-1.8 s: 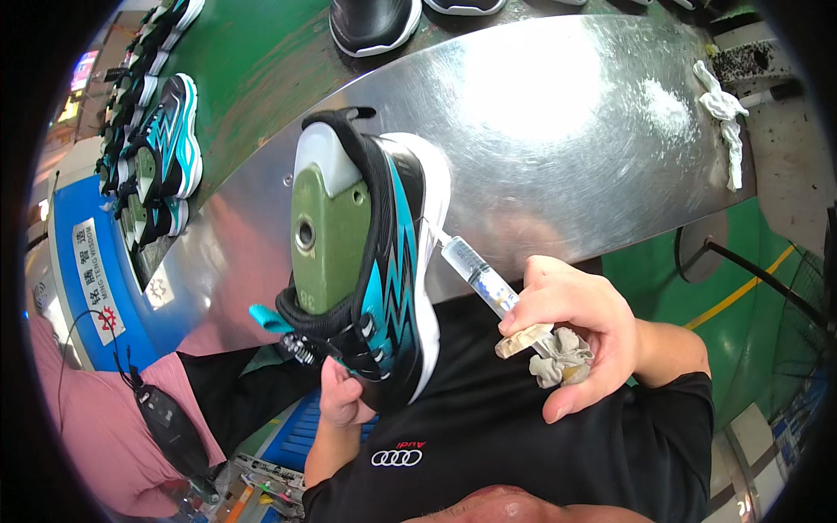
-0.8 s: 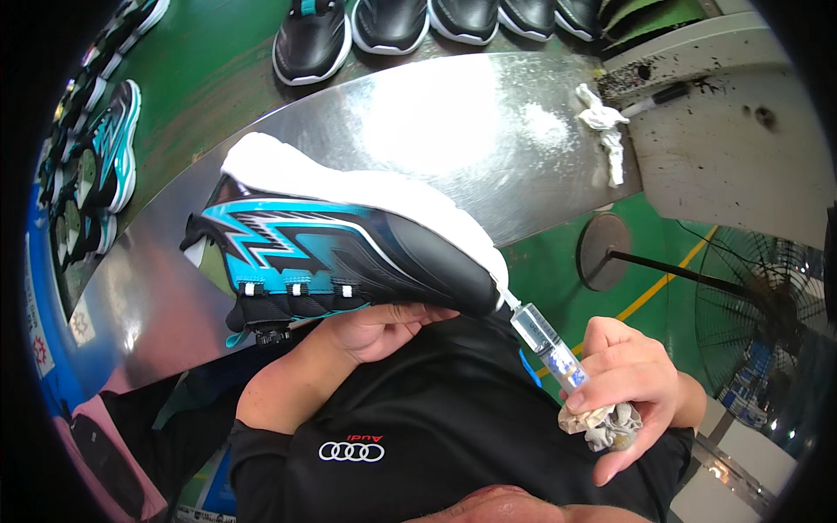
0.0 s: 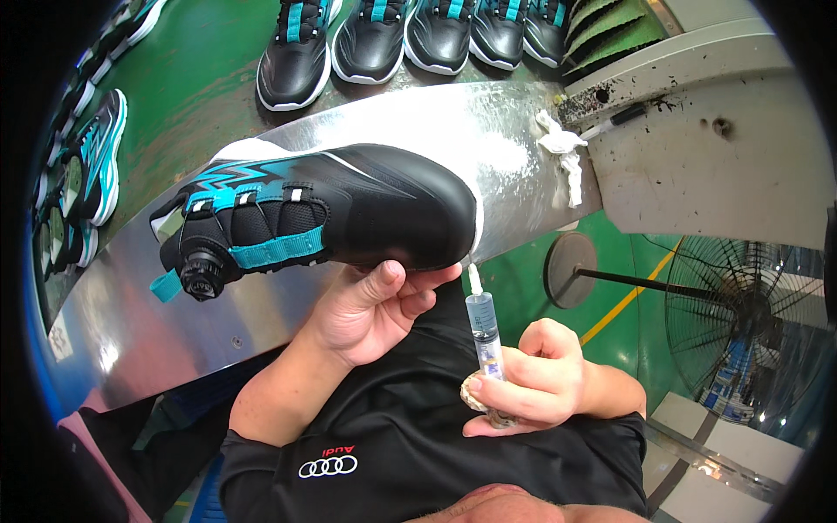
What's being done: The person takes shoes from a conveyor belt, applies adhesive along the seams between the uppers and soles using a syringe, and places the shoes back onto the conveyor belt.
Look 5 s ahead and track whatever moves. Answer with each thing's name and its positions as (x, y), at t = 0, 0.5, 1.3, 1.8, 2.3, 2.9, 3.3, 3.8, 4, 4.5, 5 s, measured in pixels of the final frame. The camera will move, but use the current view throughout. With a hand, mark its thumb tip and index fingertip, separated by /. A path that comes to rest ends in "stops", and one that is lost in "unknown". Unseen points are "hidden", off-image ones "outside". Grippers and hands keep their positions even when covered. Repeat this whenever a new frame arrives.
syringe with cloth-wrapped plunger: (489, 350) (511, 247) (426, 196) (438, 189) (435, 198) (519, 212) (498, 196) (321, 195) (254, 209) (204, 227) (292, 212)
black and teal sneaker: (320, 216) (278, 275) (242, 58) stops
black and teal sneaker: (97, 160) (97, 160) (97, 160) (98, 158) (112, 210) (195, 251) (200, 218) (175, 281) (169, 290) (165, 296) (166, 267)
left hand: (383, 265)/(416, 231) (322, 369)/(350, 299) (222, 95)/(229, 101) (103, 193)/(84, 190) (94, 264)/(65, 232) (123, 202)/(134, 200) (155, 158)/(158, 108) (186, 277)/(165, 172) (197, 293)/(170, 188) (203, 300)/(169, 189) (167, 268)/(166, 167)
right hand: (474, 412)/(479, 384) (477, 338)/(502, 279) (410, 268)/(418, 216) (415, 266)/(433, 211) (409, 263)/(423, 207) (498, 253)/(512, 203) (515, 280)/(507, 197) (692, 281)/(392, 184) (687, 294)/(281, 197) (566, 461)/(234, 222) (559, 360)/(318, 217)

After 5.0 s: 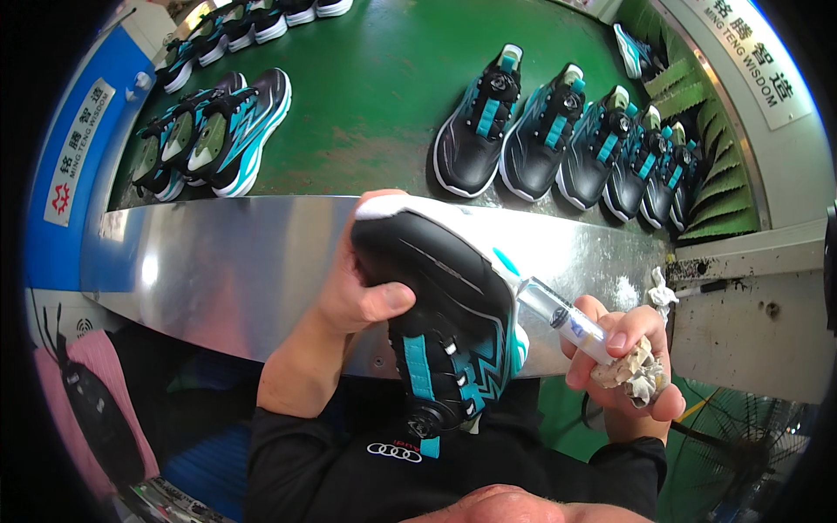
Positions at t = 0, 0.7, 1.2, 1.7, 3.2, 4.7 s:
syringe with cloth-wrapped plunger: (578, 328) (548, 349) (546, 393) (542, 394) (516, 392) (587, 437)
black and teal sneaker: (445, 311) (431, 283) (426, 288) (410, 296) (420, 332) (530, 325)
left hand: (411, 300)/(415, 199) (347, 221)/(396, 182) (343, 188)/(390, 183) (340, 180)/(379, 181) (386, 444)/(393, 384) (545, 372)/(562, 356)
right hand: (679, 429)/(607, 344) (618, 435)/(568, 366) (604, 466)/(562, 411) (589, 462)/(556, 411) (534, 475)/(522, 410) (558, 488)/(576, 462)

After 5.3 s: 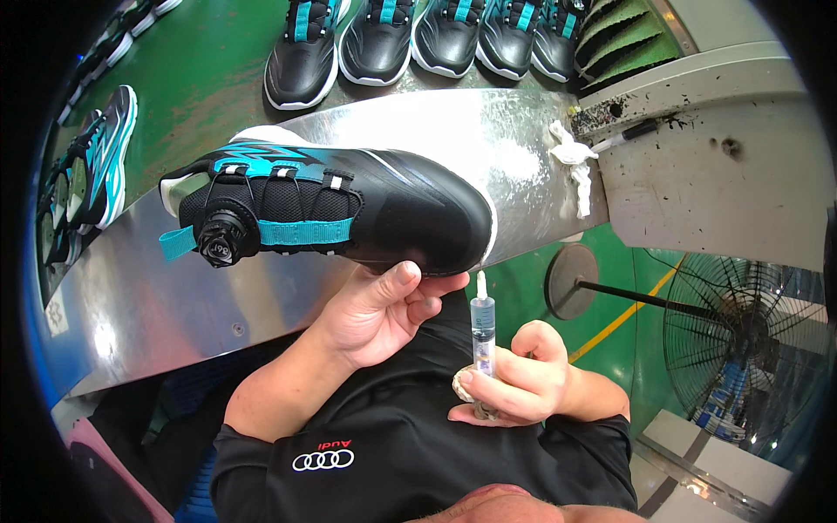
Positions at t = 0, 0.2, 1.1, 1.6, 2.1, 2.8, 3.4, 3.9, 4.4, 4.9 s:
syringe with cloth-wrapped plunger: (484, 350) (483, 347) (446, 198) (467, 201) (461, 197) (449, 202) (508, 222) (467, 210) (329, 247) (225, 245)
black and teal sneaker: (330, 209) (299, 209) (198, 212) (267, 37) (266, 45) stops
black and teal sneaker: (105, 160) (105, 160) (105, 160) (105, 160) (113, 145) (184, 237) (177, 231) (240, 237) (214, 277) (186, 289)
right hand: (462, 394)/(468, 378) (464, 393)/(470, 375) (425, 266)/(443, 211) (446, 251)/(459, 202) (436, 264)/(455, 208) (424, 263)/(440, 213) (477, 265)/(497, 216) (482, 315)/(459, 199) (690, 414)/(358, 276) outside/(255, 258)

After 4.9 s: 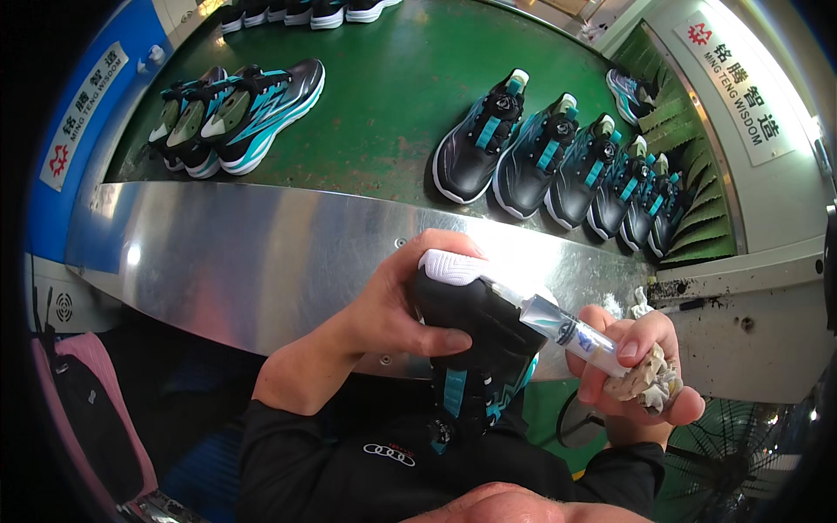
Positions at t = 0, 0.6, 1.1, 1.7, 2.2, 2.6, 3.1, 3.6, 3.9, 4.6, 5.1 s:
syringe with cloth-wrapped plunger: (586, 341) (585, 336) (562, 339) (548, 389) (544, 393) (525, 376) (521, 383) (531, 407) (562, 442) (598, 448) (573, 441)
black and teal sneaker: (477, 343) (476, 317) (449, 294) (431, 298) (398, 313) (351, 321) (380, 350) (438, 340) (470, 344) (527, 342) (536, 326)
left hand: (461, 348)/(474, 251) (442, 310)/(445, 213) (402, 241)/(422, 196) (369, 190)/(413, 190) (345, 191)/(376, 193) (270, 266)/(289, 258) (313, 416)/(317, 377) (416, 444)/(422, 393) (455, 440)/(482, 414) (537, 389)/(553, 376) (551, 375)/(569, 364)
right hand: (708, 410)/(626, 357) (672, 427)/(608, 351) (631, 413)/(578, 352) (605, 451)/(564, 402) (588, 453)/(558, 408) (550, 444)/(537, 393) (535, 454)/(529, 401) (555, 482)/(541, 424) (585, 511)/(573, 463) (579, 511)/(596, 468) (548, 471)/(563, 458)

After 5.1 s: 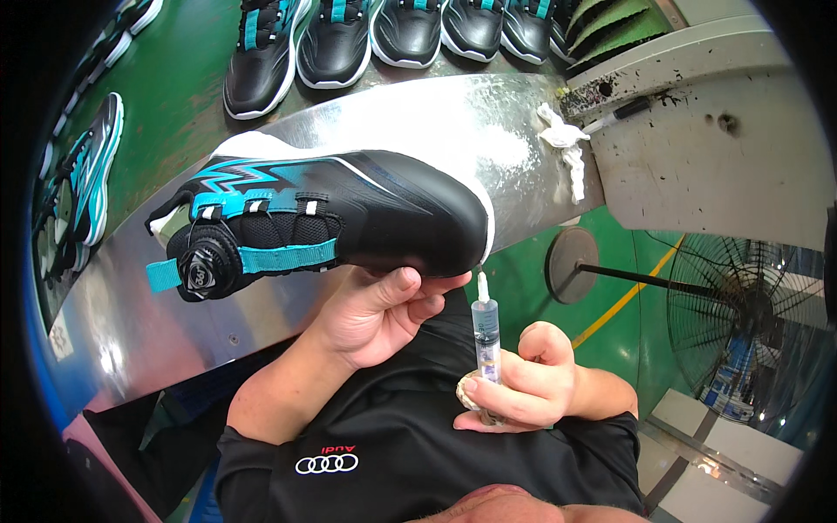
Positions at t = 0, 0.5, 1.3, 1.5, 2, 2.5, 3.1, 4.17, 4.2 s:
syringe with cloth-wrapped plunger: (488, 353) (477, 342) (442, 186) (446, 188) (454, 187) (440, 185) (518, 190) (244, 216) (239, 221)
black and teal sneaker: (324, 220) (304, 218) (187, 118) (240, 46) (230, 56) stops
black and teal sneaker: (89, 177) (89, 177) (89, 177) (89, 177) (89, 177) (109, 181) (217, 238) (199, 281) (199, 285)
left hand: (397, 274)/(430, 245) (335, 271)/(386, 252) (161, 201)/(177, 173) (209, 94)/(214, 92) (102, 216)/(93, 220) (101, 213)/(88, 195) (138, 205)/(148, 204) (203, 282)/(166, 186) (206, 286)/(166, 189)
right hand: (466, 401)/(472, 386) (473, 412)/(478, 379) (427, 250)/(437, 204) (425, 250)/(439, 203) (433, 256)/(448, 202) (424, 249)/(439, 201) (500, 240)/(516, 191) (661, 371)/(307, 205) (655, 389)/(295, 212)

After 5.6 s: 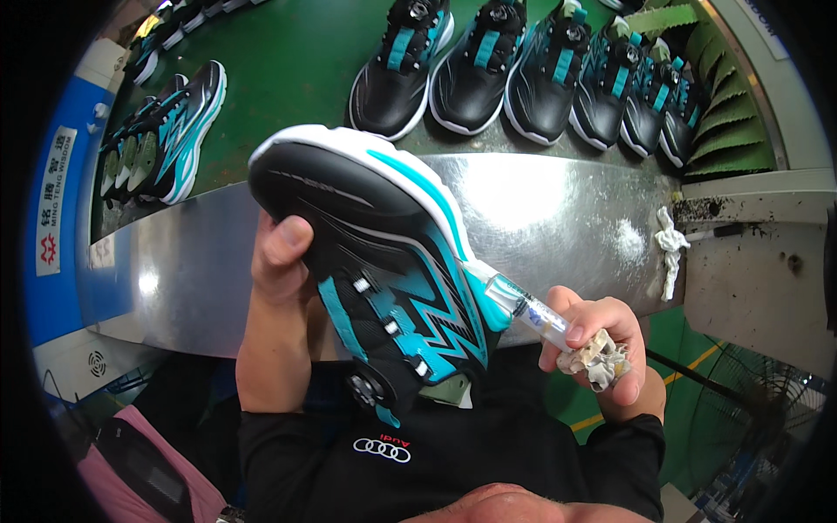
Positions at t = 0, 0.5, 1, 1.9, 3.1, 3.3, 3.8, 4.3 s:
syringe with cloth-wrapped plunger: (543, 319) (545, 361) (540, 345) (508, 351) (613, 428) (602, 424) (582, 418) (569, 279)
black and teal sneaker: (379, 268) (388, 260) (360, 280) (378, 315) (494, 301) (499, 291) (496, 278) (354, 287)
left hand: (293, 225)/(336, 152) (269, 173)/(328, 147) (256, 179)/(294, 170) (344, 428)/(346, 361) (530, 359)/(551, 342) (539, 346)/(565, 327) (541, 337)/(569, 314) (304, 396)/(325, 340)
right hand: (630, 419)/(565, 343) (609, 442)/(563, 383) (591, 419)/(556, 364) (528, 439)/(515, 380) (581, 510)/(602, 461) (561, 489)/(585, 454) (550, 456)/(568, 446) (540, 331)/(564, 296)

